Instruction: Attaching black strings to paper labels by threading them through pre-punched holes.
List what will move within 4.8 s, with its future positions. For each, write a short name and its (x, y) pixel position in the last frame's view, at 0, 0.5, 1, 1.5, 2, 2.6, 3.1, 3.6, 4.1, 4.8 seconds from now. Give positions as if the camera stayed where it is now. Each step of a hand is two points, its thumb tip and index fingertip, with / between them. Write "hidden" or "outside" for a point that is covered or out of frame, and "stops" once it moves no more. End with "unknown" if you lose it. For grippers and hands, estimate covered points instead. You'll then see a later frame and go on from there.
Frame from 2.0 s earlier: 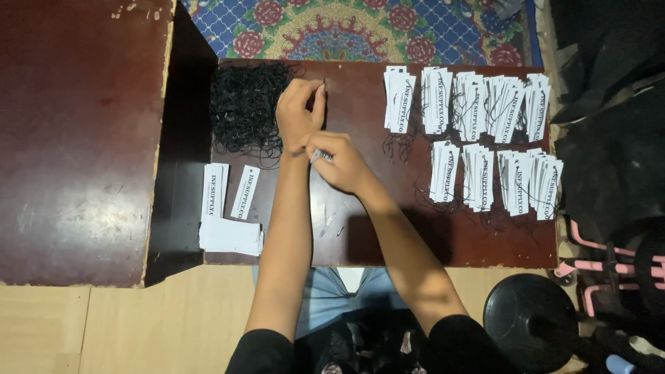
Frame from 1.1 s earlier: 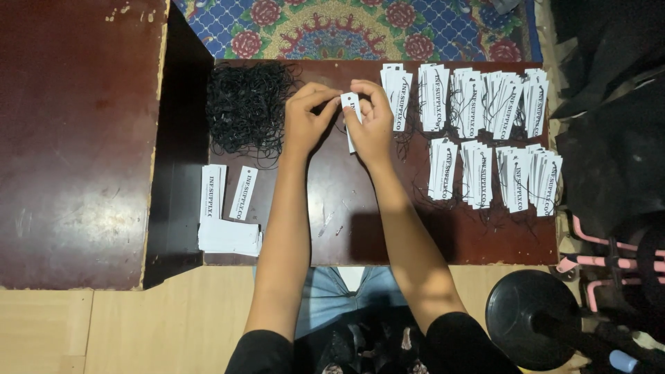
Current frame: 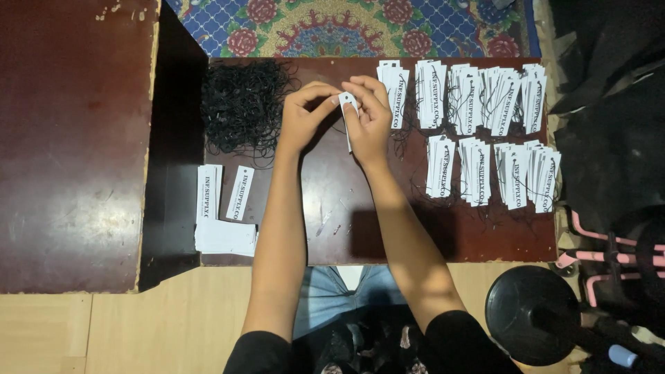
white printed paper label: (350, 118) (349, 120) (346, 118) (347, 117) (348, 112) (345, 114) (331, 96) (331, 97) (335, 91) (438, 167)
left hand: (342, 97)/(344, 94) (346, 101)/(348, 98) (350, 102)/(352, 96) (349, 100)/(351, 93) (346, 100)/(347, 93) (339, 94)/(344, 96) (311, 80)/(317, 80) (316, 80)/(322, 81) (316, 76)/(327, 87) (326, 77)/(337, 90)
right hand: (346, 104)/(342, 84) (348, 105)/(343, 82) (350, 102)/(347, 79) (352, 101)/(350, 74) (346, 98)/(344, 89) (351, 94)/(348, 91) (366, 93)/(362, 90) (326, 111)/(335, 104) (329, 105)/(339, 99) (446, 163)/(457, 163)

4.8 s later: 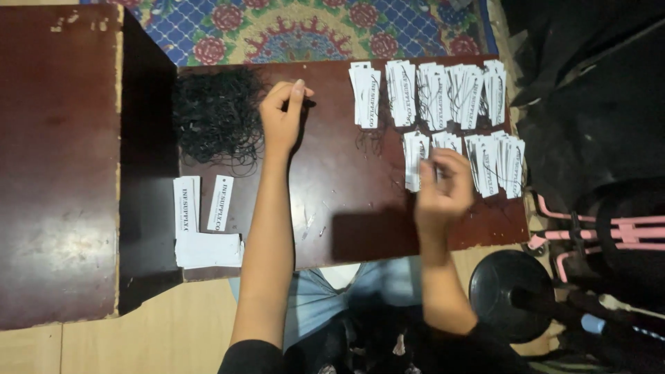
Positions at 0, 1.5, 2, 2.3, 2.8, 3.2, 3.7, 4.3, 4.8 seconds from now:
thin black string: hidden hidden (261, 116) (271, 116) (301, 109) (304, 110) (302, 101) (313, 116) (317, 111)
left hand: (300, 81)/(311, 94) (228, 83)/(262, 105) (210, 86)/(251, 109) (215, 83)/(254, 108) (276, 82)/(289, 119) (295, 87)/(301, 107) (256, 84)/(267, 110) (243, 83)/(253, 113) (270, 85)/(285, 102)
right hand: (423, 159)/(433, 157) (335, 163)/(336, 150) (269, 123)/(266, 111) (277, 112)/(276, 113) (314, 104)/(311, 103) (313, 107)/(309, 111) (342, 97)/(337, 98) (364, 94)/(359, 91) (369, 93)/(366, 88)

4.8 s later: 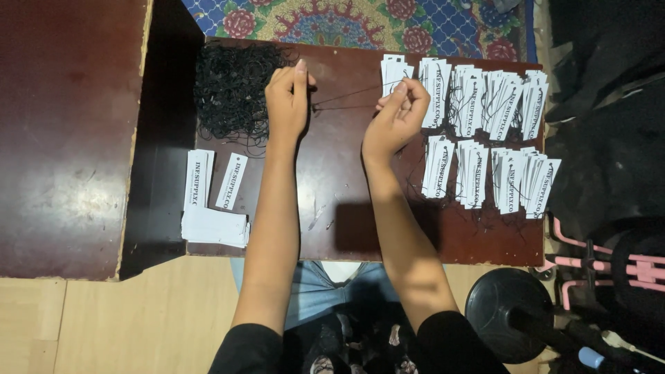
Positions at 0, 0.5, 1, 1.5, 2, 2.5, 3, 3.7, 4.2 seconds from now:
white printed paper label: (232, 182) (232, 182) (232, 182) (232, 182) (232, 182) (232, 182) (225, 189) (347, 102) (346, 107)
thin black string: (346, 101) (351, 101) (360, 106) (361, 95) (352, 87) (347, 84) (350, 97) (337, 79) hidden
left hand: (301, 66)/(314, 87) (324, 77)/(308, 110) (236, 62)/(267, 87) (303, 66)/(303, 63) (351, 91)/(357, 82) (345, 87)/(346, 84) (338, 86)/(342, 87) (337, 79)/(341, 78) (343, 89)/(345, 83)
right hand: (404, 89)/(400, 83) (413, 90)/(409, 84) (405, 92)/(400, 86) (372, 87)/(365, 76) (357, 88)/(354, 84) (326, 99)/(323, 94) (230, 189)/(239, 162) (355, 90)/(356, 66) (348, 99)/(349, 75)

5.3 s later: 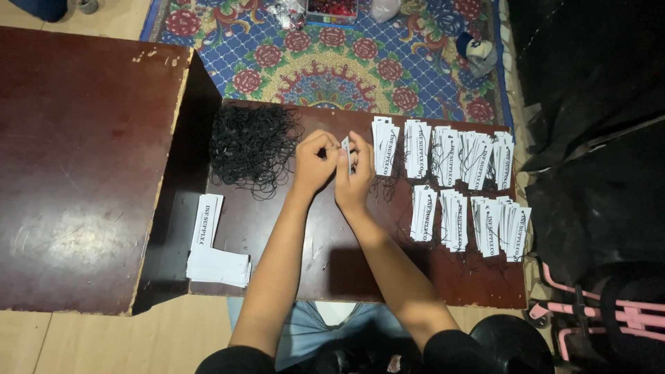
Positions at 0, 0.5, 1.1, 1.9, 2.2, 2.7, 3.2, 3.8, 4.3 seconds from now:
left hand: (336, 146)/(329, 158) (337, 146)/(336, 153) (335, 144)/(333, 151) (332, 150)/(327, 159) (335, 147)/(326, 155) (337, 146)/(329, 155) (338, 144)/(331, 151) (337, 141)/(340, 125) (342, 142)/(346, 135)

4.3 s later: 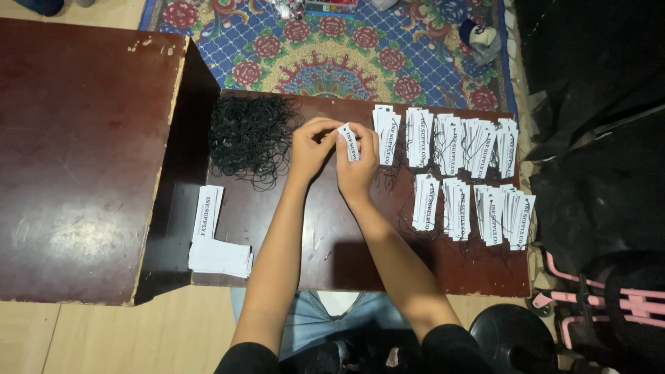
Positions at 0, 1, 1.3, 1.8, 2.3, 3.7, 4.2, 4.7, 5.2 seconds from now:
white printed paper label: (351, 145) (355, 143) (357, 142) (350, 139) (345, 144) (333, 129) stops
left hand: (342, 131)/(346, 124) (343, 134)/(344, 130) (344, 133)/(345, 128) (342, 131)/(342, 127) (342, 132)/(347, 126) (322, 115)/(318, 109) (315, 114)/(315, 112) (314, 114)/(314, 112) (322, 114)/(321, 112)
right hand: (342, 134)/(351, 126) (344, 134)/(351, 126) (349, 134)/(351, 124) (349, 133)/(345, 122) (350, 133)/(348, 130) (331, 141)/(339, 137) (326, 143)/(335, 137) stops

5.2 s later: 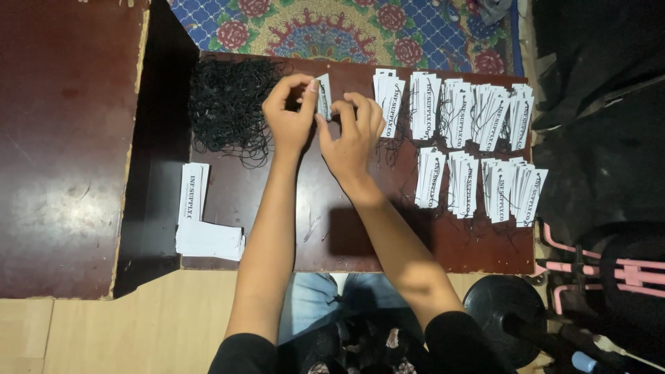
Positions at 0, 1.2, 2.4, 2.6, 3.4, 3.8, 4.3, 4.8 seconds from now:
white printed paper label: (323, 99) (387, 161) (386, 171) stops
thin black string: hidden hidden (314, 109) (327, 109) (336, 101) (338, 112) (336, 135) (335, 134)
stack of face-down white labels: (211, 240) (211, 240) (211, 240) (211, 240) (211, 240) (211, 240) (197, 242) (204, 245)
left hand: (316, 80)/(314, 78) (283, 71)/(306, 86) (270, 73)/(294, 100) (303, 78)/(311, 87) (334, 103)/(340, 97) (332, 99)/(335, 97) stops
right hand: (320, 115)/(332, 113) (359, 171)/(380, 154) (346, 104)/(337, 108) (354, 106)/(343, 107) (338, 102)/(340, 113) (286, 126)/(291, 130) (216, 262)/(217, 222) (221, 229)/(216, 227)

